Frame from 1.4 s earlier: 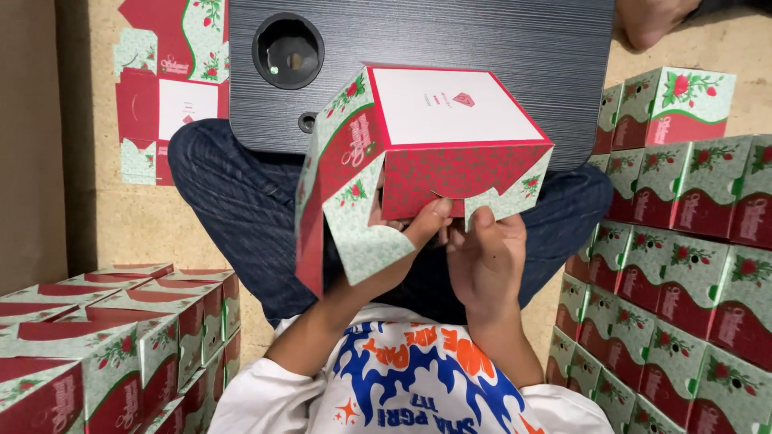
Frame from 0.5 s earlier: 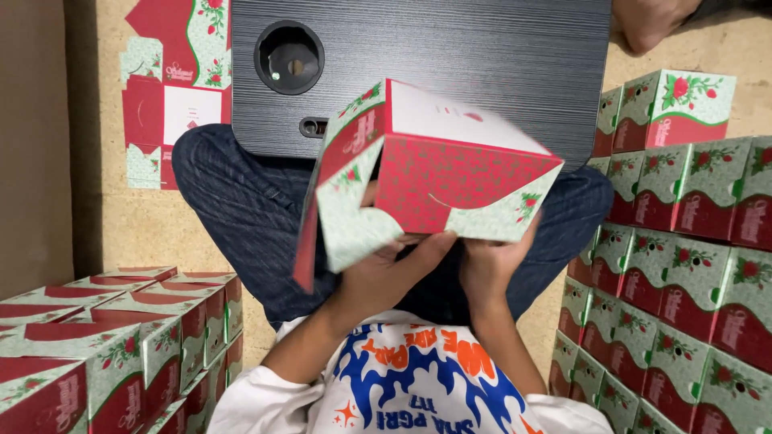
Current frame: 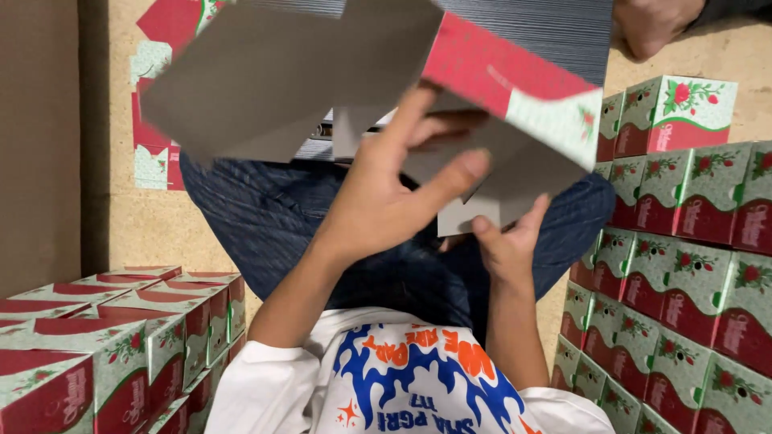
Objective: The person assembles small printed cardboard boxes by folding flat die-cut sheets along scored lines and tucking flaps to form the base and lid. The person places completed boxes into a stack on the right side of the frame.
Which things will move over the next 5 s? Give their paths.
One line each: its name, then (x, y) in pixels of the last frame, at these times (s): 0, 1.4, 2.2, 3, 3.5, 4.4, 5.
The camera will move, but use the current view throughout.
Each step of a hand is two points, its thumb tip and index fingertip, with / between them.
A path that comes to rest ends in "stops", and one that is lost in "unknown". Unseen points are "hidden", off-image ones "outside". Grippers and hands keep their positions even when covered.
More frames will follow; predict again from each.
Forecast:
red and green floral cardboard box: (422, 108) (413, 92) (415, 82) (483, 89) (474, 117) (471, 131) (478, 144)
left hand: (481, 162)/(468, 81) (399, 158)/(405, 151) (432, 128)/(434, 122) (508, 231)/(484, 217) (447, 186)/(458, 218) (437, 172)/(443, 179) (456, 200)/(460, 198)
right hand: (483, 220)/(524, 185) (497, 172)/(506, 172) (482, 133)/(491, 120) (507, 137)/(516, 137) (452, 182)/(462, 179) (515, 198)/(521, 209) (486, 202)/(509, 218)

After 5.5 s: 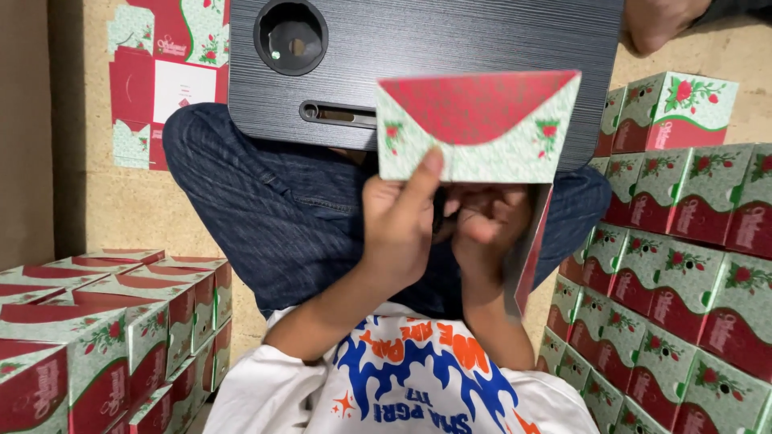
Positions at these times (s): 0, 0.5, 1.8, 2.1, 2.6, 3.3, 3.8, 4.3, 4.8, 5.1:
red and green floral cardboard box: (480, 133) (471, 83) (485, 118) (491, 113) (469, 84) (499, 66) (500, 67) (506, 66) stops
left hand: (438, 142)/(451, 157) (387, 121)/(450, 82) (442, 158)/(424, 152) (448, 161)/(428, 149) (449, 150)/(420, 140) (414, 43)/outside (445, 32)/outside (432, 46)/(463, 14) (429, 51)/(463, 18) (433, 60)/(464, 28)
right hand: (472, 183)/(468, 168) (511, 188)/(497, 168) (528, 147)/(548, 128) (521, 135)/(545, 127) (496, 146)/(481, 127) (619, 62)/(637, 61) (615, 49)/(601, 101) (577, 70)/(600, 28) (569, 77)/(589, 38) (578, 83)/(583, 45)

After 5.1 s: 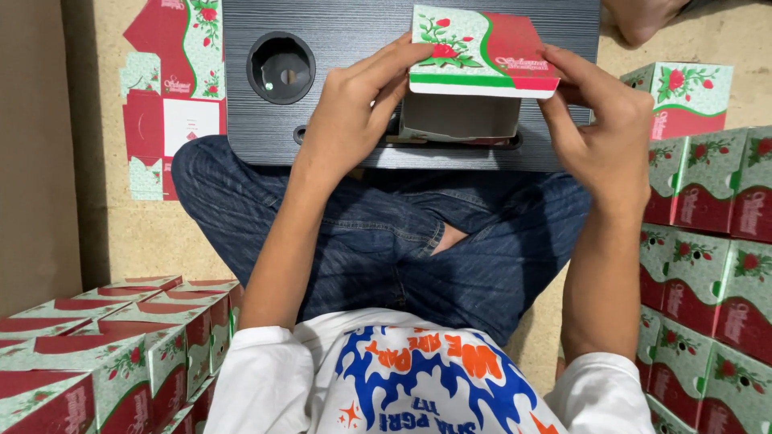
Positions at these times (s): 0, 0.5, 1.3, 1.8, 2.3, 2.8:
left hand: (406, 79)/(430, 47) (406, 82)/(431, 47) (405, 112)/(433, 76) (418, 127)/(428, 96) (426, 85)/(430, 34) (412, 33)/outside
right hand: (549, 86)/(548, 51) (545, 85)/(549, 47) (528, 105)/(530, 70) (510, 123)/(512, 101) (516, 117)/(522, 80) (518, 116)/(523, 86)

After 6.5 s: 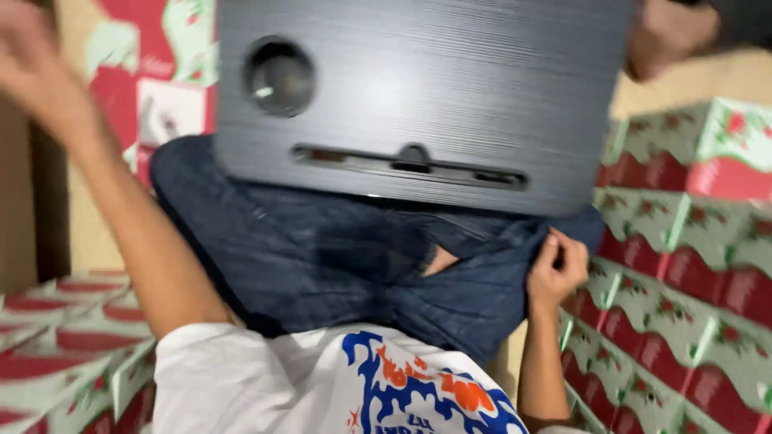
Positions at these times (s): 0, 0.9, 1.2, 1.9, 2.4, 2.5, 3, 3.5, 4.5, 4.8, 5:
flat die-cut floral cardboard sheet: (157, 84) (157, 84) (157, 84) (191, 79) outside outside (462, 89) (453, 84) (440, 80) stops
left hand: (10, 14)/(36, 9) (229, 149)/(213, 140) (231, 156)/(218, 147) (154, 133)/(156, 133) (38, 111)/(1, 94) (211, 132)/(188, 129) (524, 346)/(535, 334) (463, 143)/(454, 93) (528, 123)/(533, 76) stops
right hand: (557, 237)/(550, 231) (557, 243)/(558, 240) (543, 233)/(544, 226) (555, 238)/(554, 233) (556, 239)/(555, 230) (556, 238)/(554, 230) (612, 235)/(600, 212) (578, 182)/(583, 158) (583, 48)/(584, 40) (577, 60)/(587, 46) (558, 101)/(579, 89)

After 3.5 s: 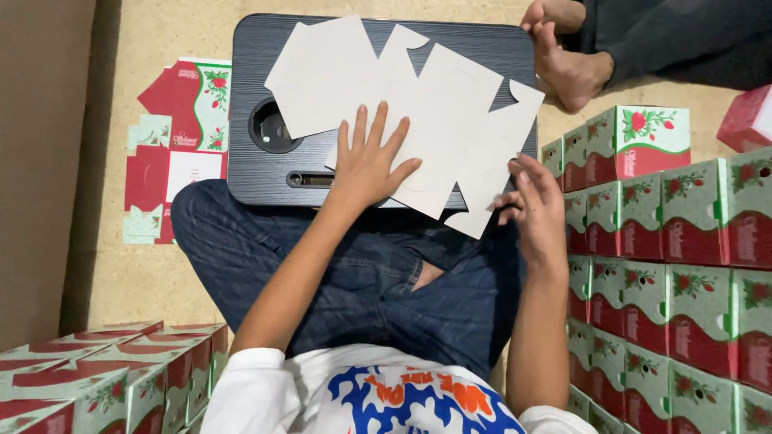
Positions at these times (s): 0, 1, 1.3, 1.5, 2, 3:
flat die-cut floral cardboard sheet: (404, 118) (393, 119) (393, 118) (390, 116) (384, 116) (414, 120)
left hand: (420, 160)/(405, 123) (471, 138)/(466, 100) (472, 135)/(466, 100) (470, 135)/(466, 98) (432, 117)/(437, 108) (242, 92)/(322, 70)
right hand: (521, 175)/(522, 157) (500, 75)/(499, 69) (498, 85)/(502, 73) (492, 118)/(505, 106) (438, 186)/(462, 137) (448, 180)/(456, 152)

